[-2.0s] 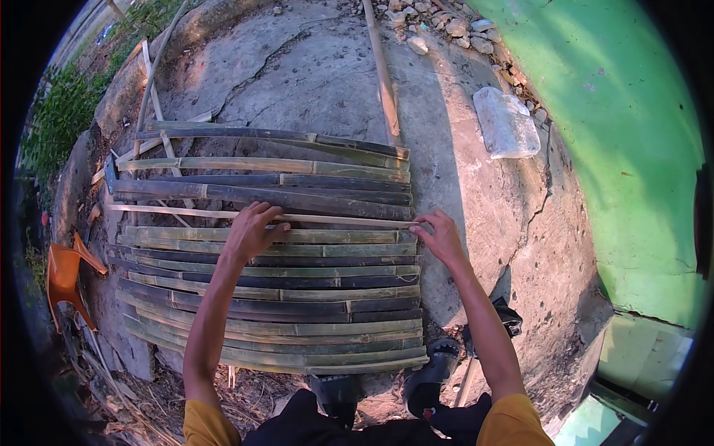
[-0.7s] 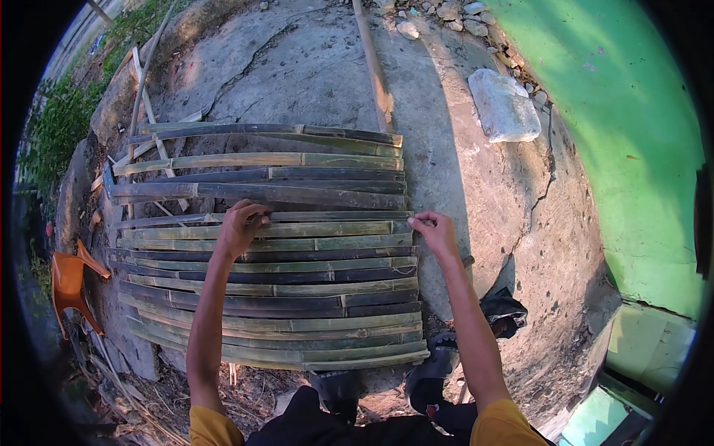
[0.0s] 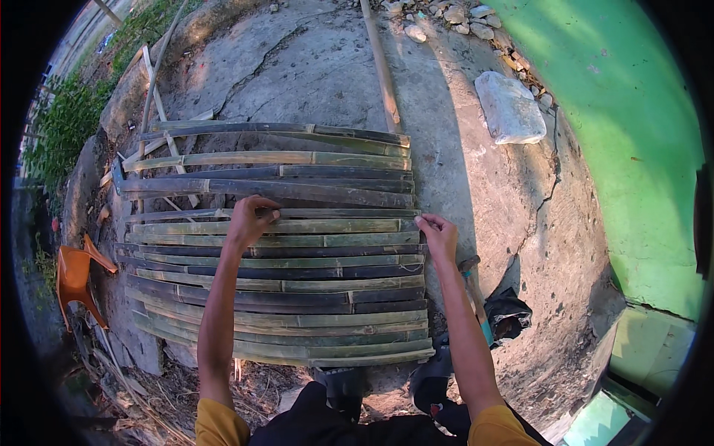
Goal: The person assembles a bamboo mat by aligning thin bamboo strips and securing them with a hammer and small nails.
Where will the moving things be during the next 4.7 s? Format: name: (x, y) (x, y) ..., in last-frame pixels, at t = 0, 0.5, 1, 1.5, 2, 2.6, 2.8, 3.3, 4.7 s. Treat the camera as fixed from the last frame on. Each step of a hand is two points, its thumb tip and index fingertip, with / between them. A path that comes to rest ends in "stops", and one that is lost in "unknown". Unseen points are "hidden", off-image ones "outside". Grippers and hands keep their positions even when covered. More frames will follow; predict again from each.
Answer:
thin bamboo strip: (273, 213) (273, 210) (275, 210) (274, 210) (271, 211) (257, 211) (257, 211) (259, 210) (271, 211)
left hand: (276, 212)/(276, 204) (278, 208)/(276, 203) (289, 209)/(279, 203) (292, 207)/(281, 203) (296, 209)/(287, 205) (296, 209)/(287, 205) (295, 209)/(282, 205) (294, 209)/(276, 203) (304, 185)/(289, 198)
right hand: (417, 218)/(421, 216) (416, 215)/(422, 212) (416, 215)/(422, 212) (418, 211)/(422, 208) (422, 213)/(427, 211) (420, 209)/(425, 205) (423, 207)/(429, 204) (415, 208)/(422, 205) (411, 200)/(421, 205)

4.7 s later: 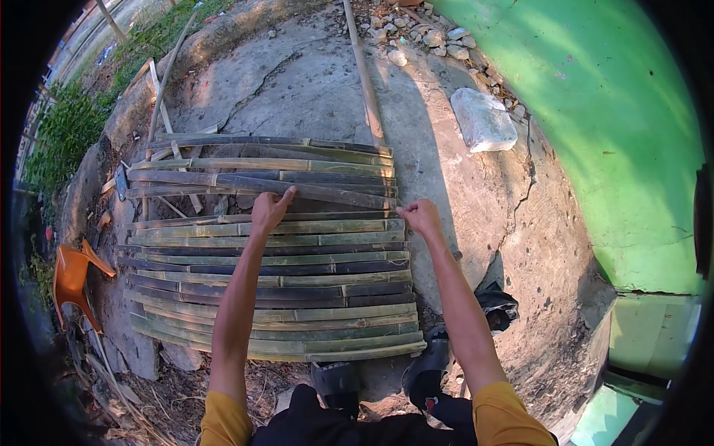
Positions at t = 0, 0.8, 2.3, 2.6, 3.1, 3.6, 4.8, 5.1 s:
left hand: (301, 191)/(287, 205) (304, 204)/(302, 186) (307, 209)/(298, 207) (306, 210)/(297, 210) (306, 210)/(297, 212) (307, 209)/(300, 211) stops

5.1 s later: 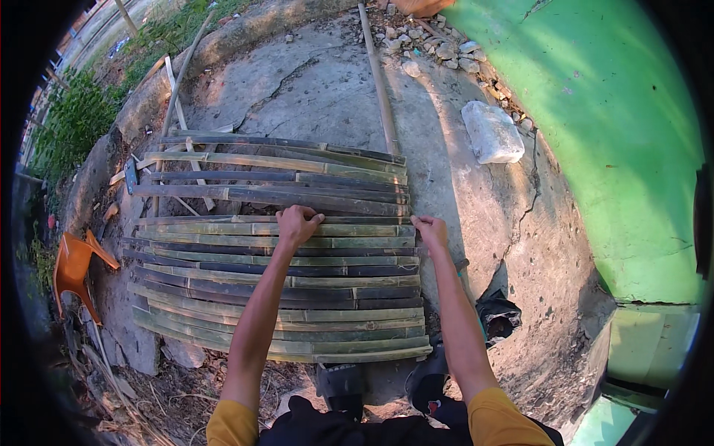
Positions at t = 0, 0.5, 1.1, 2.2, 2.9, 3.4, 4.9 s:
thin bamboo strip: (281, 220) (290, 218) (289, 218) (294, 218) (295, 218) (297, 216) (290, 219)
hammer with teal handle: (472, 297) (472, 297) (472, 297) (472, 297) (472, 297) (472, 297) (432, 244)
small nail: hidden hidden (441, 237) (416, 237) (409, 225) stops
left hand: (322, 212)/(315, 213) (324, 212)/(316, 212) (321, 214)/(320, 210) (409, 236)/(410, 220) (392, 224)/(396, 216) (402, 224)/(406, 214) (405, 223)/(402, 220)
right hand: (415, 212)/(416, 216) (434, 216)/(429, 219) (443, 229)/(443, 224) (423, 236)/(424, 232) (411, 225)/(413, 222) (411, 227)/(412, 221) (425, 249)/(428, 240)

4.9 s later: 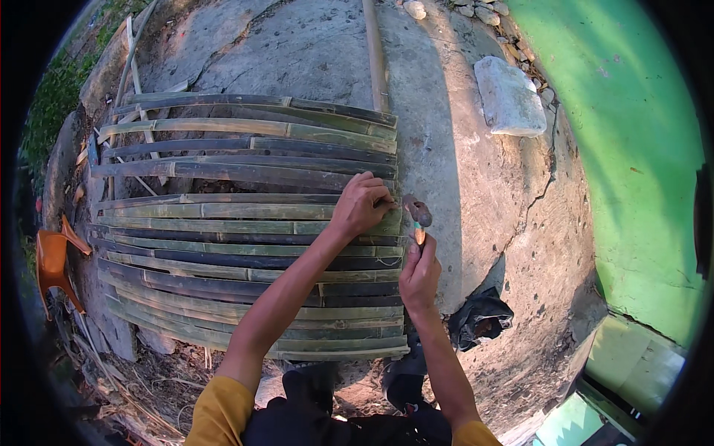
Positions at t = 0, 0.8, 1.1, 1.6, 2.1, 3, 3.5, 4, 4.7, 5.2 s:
hammer with teal handle: (419, 236) (409, 233) (408, 231) (407, 232) (407, 235) (407, 231) (405, 228) (423, 232) (411, 224) (414, 225)
left hand: (389, 201)/(385, 198) (389, 201)/(387, 198) (390, 203)/(388, 198) (389, 203)/(386, 199) (389, 203)/(386, 198) (391, 203)/(384, 199) (389, 201)/(385, 196) (388, 206)/(385, 191) (350, 208)/(345, 189) (353, 207)/(346, 190)

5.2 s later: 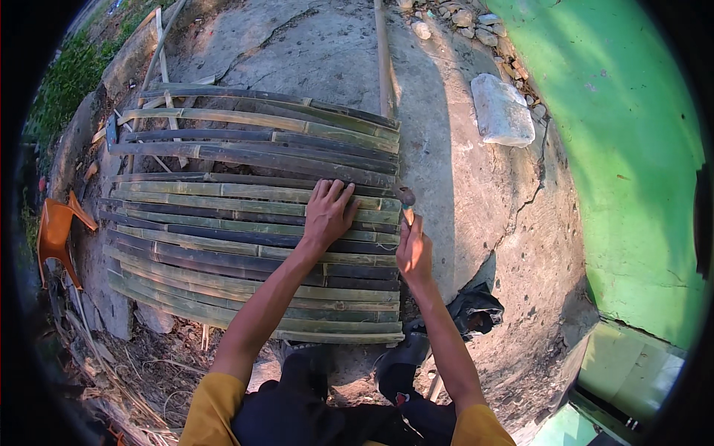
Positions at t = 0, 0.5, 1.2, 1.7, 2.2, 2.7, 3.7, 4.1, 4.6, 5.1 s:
hammer with teal handle: (409, 221) (428, 218) (425, 229) (413, 215) (423, 220) (430, 217) (443, 211) (452, 218) (448, 210) (429, 209)
right hand: (406, 222)/(409, 217) (416, 219)/(417, 215) (416, 223)/(416, 217) (409, 214)/(414, 213) (417, 218)/(421, 211) (425, 220)/(428, 209) (432, 211)/(434, 209) (443, 213)/(444, 211) (433, 208)/(434, 207) (423, 210)/(428, 210)

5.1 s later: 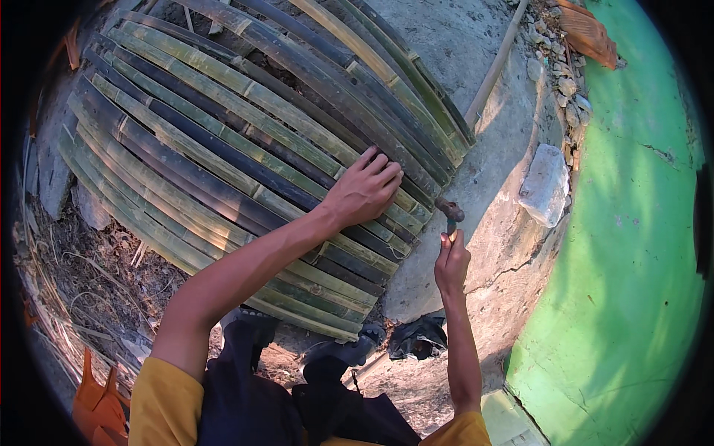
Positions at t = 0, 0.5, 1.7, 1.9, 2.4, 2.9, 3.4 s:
hammer with teal handle: (451, 233) (481, 248) (424, 266) (408, 269) (417, 265) (433, 250) (441, 229)
left hand: (395, 185)/(400, 167) (397, 185)/(401, 168) (394, 184)/(403, 163) (392, 181)/(406, 157) (438, 164)/(458, 133) unknown
right hand: (446, 231)/(448, 233) (464, 236)/(464, 238) (450, 246)/(437, 233) (436, 250)/(423, 234) (442, 248)/(432, 233) (439, 238)/(441, 227) (441, 235)/(450, 217)

